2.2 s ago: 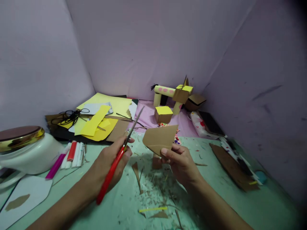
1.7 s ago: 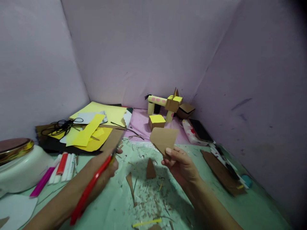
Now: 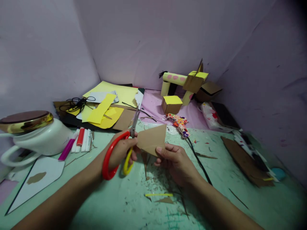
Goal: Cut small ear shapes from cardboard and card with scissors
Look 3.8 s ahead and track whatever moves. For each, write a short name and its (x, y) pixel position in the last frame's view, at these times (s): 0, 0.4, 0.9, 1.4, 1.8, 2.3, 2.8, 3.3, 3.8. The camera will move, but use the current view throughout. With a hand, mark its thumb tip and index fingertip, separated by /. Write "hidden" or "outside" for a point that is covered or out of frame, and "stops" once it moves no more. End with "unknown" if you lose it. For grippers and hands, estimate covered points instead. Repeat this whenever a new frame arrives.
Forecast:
red and yellow handled scissors: (130, 136) (123, 137) (123, 134) (123, 134) (123, 134) (123, 134) (123, 134) (123, 134) (129, 132)
brown cardboard sheet: (152, 138) (157, 134) (151, 138) (150, 139) (149, 139) (150, 139) (150, 138) (153, 138) (156, 135)
pointed cardboard ear template: (150, 151) (156, 146) (151, 152) (152, 152) (152, 152) (152, 153) (151, 151) (152, 149) (154, 148)
left hand: (139, 137)/(138, 136) (125, 141)/(123, 137) (151, 147)/(141, 154) (149, 148)/(140, 151) (149, 149)/(140, 151) (150, 148)/(141, 150) (150, 148)/(143, 150) (146, 135)/(143, 150) (135, 141)/(133, 145)
right hand: (155, 149)/(154, 150) (160, 144)/(157, 144) (154, 149)/(154, 152) (158, 146)/(153, 148) (158, 147)/(154, 149) (158, 146)/(153, 148) (155, 150)/(155, 153) (156, 151)/(157, 151) (158, 148)/(159, 149)

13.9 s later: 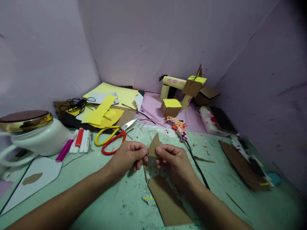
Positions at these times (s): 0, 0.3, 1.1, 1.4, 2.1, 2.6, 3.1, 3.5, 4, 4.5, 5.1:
pointed cardboard ear template: (154, 146) (153, 147) (152, 148) (155, 150) (184, 138) (173, 144) (170, 141) stops
small cardboard ear piece: hidden hidden hidden hidden (162, 152) (162, 152) (161, 150) (158, 151) (155, 153) stops
triangular cardboard ear piece: hidden hidden hidden (149, 154) (136, 131) (141, 138) (145, 141) (150, 149) (152, 149) hidden hidden
left hand: (150, 150)/(148, 160) (151, 151)/(148, 163) (153, 156)/(146, 163) (151, 150)/(146, 161) (134, 133)/(131, 138) (140, 138)/(136, 147) (144, 147)/(143, 146) (150, 155)/(148, 161) (154, 157)/(152, 161) (155, 158)/(154, 163) (155, 156)/(150, 161)
right hand: (154, 149)/(155, 154) (154, 150)/(154, 156) (152, 151)/(153, 156) (152, 150)/(154, 157) (182, 140)/(181, 142) (174, 146)/(172, 147) (159, 155)/(164, 154) (160, 149)/(164, 153) (154, 150)/(159, 153) (154, 152)/(157, 148) (154, 151)/(154, 157)

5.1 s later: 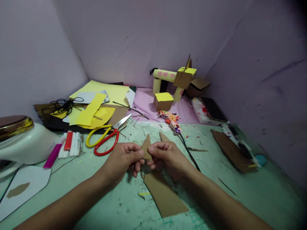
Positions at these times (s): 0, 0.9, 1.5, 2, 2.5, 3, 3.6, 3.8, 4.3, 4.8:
pointed cardboard ear template: (164, 137) (164, 137) (163, 137) (163, 137) (154, 138) (148, 142) (148, 144) (147, 145) stops
small cardboard ear piece: (146, 148) (148, 147) (154, 144) (164, 152) hidden hidden hidden hidden hidden hidden
left hand: (148, 152)/(144, 157) (147, 152)/(140, 159) (145, 150)/(138, 158) (141, 145)/(136, 152) (143, 146)/(140, 153) (146, 149)/(142, 157) (145, 147)/(144, 162) (149, 153)/(143, 164) (146, 151)/(139, 161) (146, 153)/(139, 162)
right hand: (146, 148)/(148, 153) (146, 147)/(149, 156) (152, 142)/(158, 148) (165, 140)/(167, 136) (156, 140)/(160, 142) (149, 144)/(155, 148) (149, 146)/(151, 148) (146, 149)/(151, 149) (149, 151)/(149, 145) (149, 154)/(150, 148)

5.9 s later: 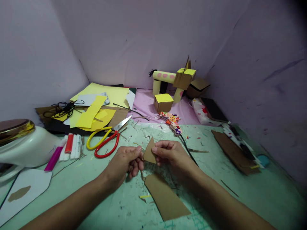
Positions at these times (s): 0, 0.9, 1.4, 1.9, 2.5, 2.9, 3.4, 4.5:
pointed cardboard ear template: (150, 151) (149, 156) (150, 161) (151, 157) (153, 156) (155, 150) (158, 149) (173, 139)
triangular cardboard ear piece: (149, 153) (148, 157) (149, 162) (150, 159) (153, 158) (155, 152) (157, 150) (173, 140)
left hand: (145, 147)/(143, 159) (149, 161)/(143, 169) (150, 164)/(144, 171) (150, 161)/(145, 170) (148, 151)/(146, 166) (138, 144)/(138, 156) (102, 144)/(107, 134) unknown
right hand: (151, 149)/(153, 152) (148, 151)/(149, 152) (151, 150)/(150, 148) (147, 157)/(152, 161) (152, 155)/(154, 158) (154, 148)/(156, 152) (156, 145)/(157, 148) (172, 139)/(169, 143)

